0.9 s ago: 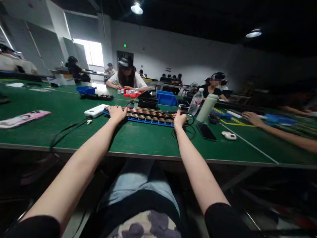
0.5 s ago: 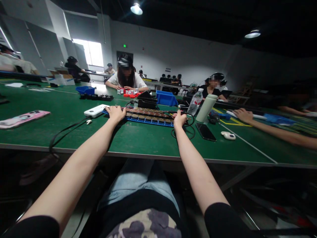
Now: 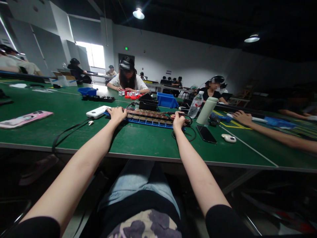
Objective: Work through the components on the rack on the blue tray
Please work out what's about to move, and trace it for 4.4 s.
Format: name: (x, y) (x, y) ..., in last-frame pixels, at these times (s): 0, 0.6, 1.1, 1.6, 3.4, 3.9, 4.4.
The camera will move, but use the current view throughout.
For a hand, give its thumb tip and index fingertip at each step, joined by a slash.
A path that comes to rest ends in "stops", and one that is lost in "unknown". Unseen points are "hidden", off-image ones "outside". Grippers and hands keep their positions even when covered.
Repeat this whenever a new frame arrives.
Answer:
long rack of copper-coloured components on blue tray: (148, 118) (148, 118) (149, 118) (151, 119) (154, 121) stops
left hand: (125, 110)/(122, 111) (127, 111)/(126, 111) (118, 107)/(110, 107) (118, 108)/(111, 110) (132, 114)/(129, 116) stops
right hand: (175, 109)/(176, 112) (173, 110)/(175, 111) (161, 105)/(163, 108) (149, 104)/(152, 108) (146, 109)/(148, 111) (147, 109)/(150, 111) (147, 112)/(149, 111)

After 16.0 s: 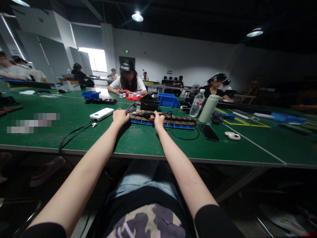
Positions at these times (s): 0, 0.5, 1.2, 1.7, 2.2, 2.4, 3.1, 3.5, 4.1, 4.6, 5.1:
left hand: (128, 114)/(127, 115) (128, 114)/(127, 115) (128, 114)/(126, 114) (128, 114)/(127, 114) (128, 114)/(127, 115) (128, 114)/(127, 115) (128, 114)/(126, 115) (128, 114)/(126, 115) (128, 114)/(127, 115) (129, 113)/(127, 114) (135, 117)/(134, 116)

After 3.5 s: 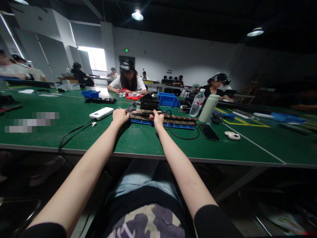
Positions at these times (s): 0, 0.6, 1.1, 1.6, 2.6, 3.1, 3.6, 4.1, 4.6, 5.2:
left hand: (128, 113)/(126, 114) (128, 113)/(127, 114) (129, 113)/(127, 113) (135, 116)/(134, 116) (137, 119)/(136, 118) stops
right hand: (153, 108)/(154, 113) (153, 109)/(153, 113) (153, 110)/(153, 112) (154, 109)/(155, 112) (159, 109)/(158, 111) (157, 108)/(158, 111) (157, 107)/(158, 112) (158, 110)/(157, 112) stops

